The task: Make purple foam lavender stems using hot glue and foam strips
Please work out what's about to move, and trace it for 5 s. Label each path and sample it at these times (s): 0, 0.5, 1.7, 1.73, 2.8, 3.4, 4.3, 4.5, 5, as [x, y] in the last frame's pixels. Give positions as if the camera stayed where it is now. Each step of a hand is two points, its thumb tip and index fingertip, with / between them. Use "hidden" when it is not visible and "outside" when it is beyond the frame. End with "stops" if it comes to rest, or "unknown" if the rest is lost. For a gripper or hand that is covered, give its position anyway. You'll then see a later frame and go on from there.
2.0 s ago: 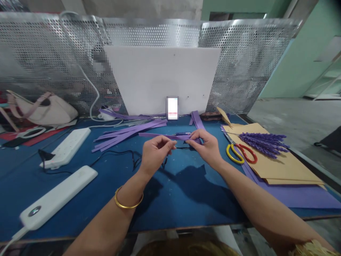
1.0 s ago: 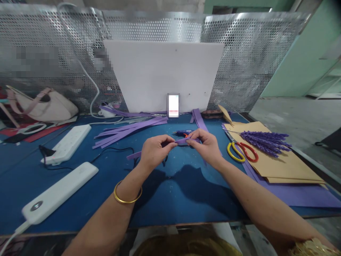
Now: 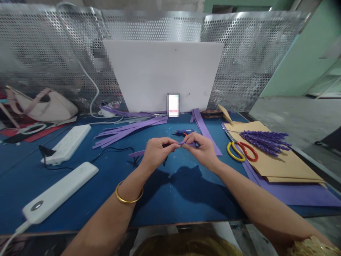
purple foam strip: [175, 145] [174, 144] [176, 144] [176, 144] [176, 146] [176, 145] [178, 144] [181, 142] [182, 140]
left hand: [179, 145]/[179, 146] [176, 143]/[177, 144] [178, 144]/[177, 143] [178, 145]/[178, 143] [179, 146]/[179, 148] [179, 146]/[179, 147] [176, 144]/[176, 147] [175, 144]/[175, 147] [172, 143]/[172, 146]
right hand: [182, 144]/[187, 148] [184, 144]/[185, 146] [186, 144]/[189, 146] [186, 144]/[189, 146] [182, 148]/[187, 149] [184, 144]/[188, 147] [191, 139]/[193, 142] [192, 137]/[195, 141] [196, 134]/[199, 138]

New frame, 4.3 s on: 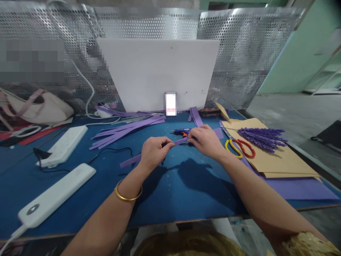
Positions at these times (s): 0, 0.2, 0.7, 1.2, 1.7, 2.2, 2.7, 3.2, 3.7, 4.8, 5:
left hand: [173, 143]/[173, 146] [173, 143]/[173, 146] [170, 142]/[169, 145] [172, 143]/[173, 144] [174, 146]/[175, 147] [176, 146]/[177, 144] [165, 136]/[166, 142] [177, 144]/[177, 146] [176, 148]/[174, 152] [177, 146]/[177, 149] [174, 144]/[174, 147]
right hand: [188, 138]/[190, 141] [189, 136]/[192, 139] [193, 133]/[196, 136] [188, 138]/[189, 133] [181, 143]/[181, 144] [182, 141]/[182, 144] [182, 144]/[182, 147] [181, 144]/[182, 147] [181, 146]/[182, 150] [180, 145]/[182, 148] [183, 143]/[183, 144]

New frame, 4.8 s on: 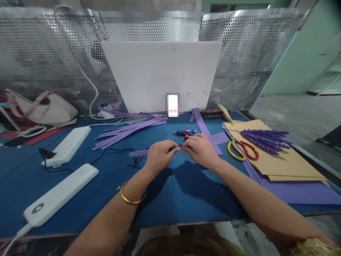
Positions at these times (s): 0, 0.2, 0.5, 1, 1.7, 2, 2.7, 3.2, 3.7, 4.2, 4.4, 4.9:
purple foam strip: [180, 148] [177, 144] [176, 144] [175, 147] [175, 147] [177, 145] [181, 139] [183, 137] [185, 135] [173, 121] [171, 139] [165, 137]
left hand: [179, 148]/[179, 150] [176, 146]/[176, 148] [175, 145]/[175, 147] [178, 147]/[178, 147] [179, 147]/[179, 148] [177, 146]/[177, 147] [173, 143]/[173, 146] [172, 143]/[173, 145] [173, 142]/[172, 146] [160, 127]/[158, 126] [169, 133]/[167, 136] [167, 134]/[165, 134]
right hand: [182, 147]/[184, 149] [185, 144]/[185, 145] [185, 146]/[185, 144] [184, 148]/[183, 145] [182, 147]/[184, 149] [188, 142]/[188, 146] [194, 134]/[194, 138] [198, 131]/[198, 134] [204, 127]/[203, 131] [195, 133]/[197, 136] [181, 146]/[184, 149] [234, 145]/[233, 142]

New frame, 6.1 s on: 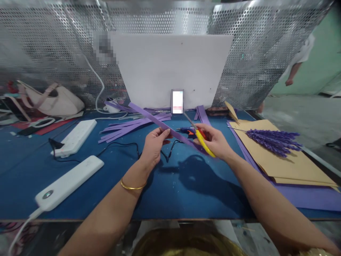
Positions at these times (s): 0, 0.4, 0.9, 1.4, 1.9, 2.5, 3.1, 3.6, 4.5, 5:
purple foam strip: [170, 132] [170, 131] [171, 131] [172, 132] [172, 132] [174, 133] [172, 131] [170, 132] [181, 146] [182, 145]
scissors with yellow and red handles: [198, 134] [191, 141] [191, 141] [191, 141] [191, 141] [228, 137] [241, 142] stops
left hand: [173, 130]/[170, 131] [174, 130]/[171, 131] [174, 130]/[172, 131] [176, 131]/[172, 132] [176, 129]/[172, 131] [174, 129]/[170, 131] [176, 131]/[172, 133] [179, 134]/[173, 136] [186, 145]/[183, 149] [184, 146]/[183, 151]
right hand: [192, 141]/[193, 127] [186, 150]/[187, 137] [187, 150]/[186, 137] [186, 151]/[186, 137] [185, 149]/[184, 138] [228, 139]/[231, 139] [189, 146]/[194, 141] [187, 146]/[193, 143] [188, 144]/[188, 148] [190, 142]/[192, 146]

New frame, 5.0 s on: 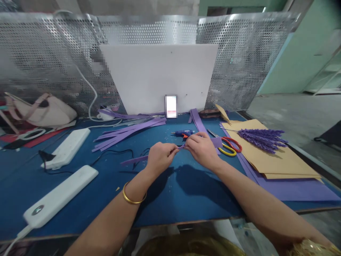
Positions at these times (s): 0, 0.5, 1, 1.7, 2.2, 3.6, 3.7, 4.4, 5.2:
purple foam strip: [176, 149] [183, 142] [191, 135] [195, 130] [194, 128] [178, 147] [177, 146] [183, 139] [190, 131]
left hand: [178, 149]/[178, 154] [175, 146]/[175, 152] [171, 144]/[172, 150] [167, 140]/[166, 147] [159, 136]/[160, 138] [179, 147]/[179, 150] [179, 147]/[178, 150] [172, 142]/[172, 146] [163, 137]/[163, 141]
right hand: [184, 145]/[187, 149] [194, 136]/[195, 139] [206, 127]/[208, 131] [217, 122]/[217, 126] [220, 122]/[219, 126] [186, 143]/[187, 147] [185, 143]/[187, 147] [197, 133]/[198, 137] [208, 127]/[208, 131]

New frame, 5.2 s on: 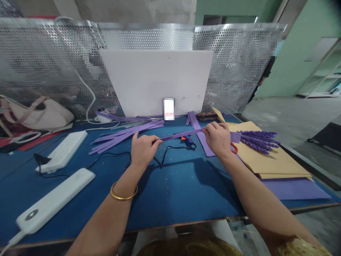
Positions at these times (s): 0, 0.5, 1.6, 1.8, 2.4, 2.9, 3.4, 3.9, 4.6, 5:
purple foam strip: [188, 133] [188, 129] [174, 148] [174, 150] [188, 136] [189, 131] [173, 130] [160, 136] [157, 138] [161, 139]
left hand: [161, 139]/[161, 143] [154, 132]/[152, 137] [178, 147]/[176, 144] [179, 148]/[177, 152] [168, 142]/[166, 147] [154, 134]/[153, 139] [140, 125]/[146, 131] [169, 138]/[166, 141] [160, 134]/[159, 137] [164, 136]/[164, 139]
right hand: [205, 129]/[205, 132] [209, 126]/[209, 130] [184, 145]/[184, 148] [182, 147]/[183, 151] [201, 131]/[202, 134] [209, 127]/[210, 131] [195, 135]/[197, 139] [178, 153]/[180, 152] [191, 136]/[195, 139] [187, 140]/[190, 145]

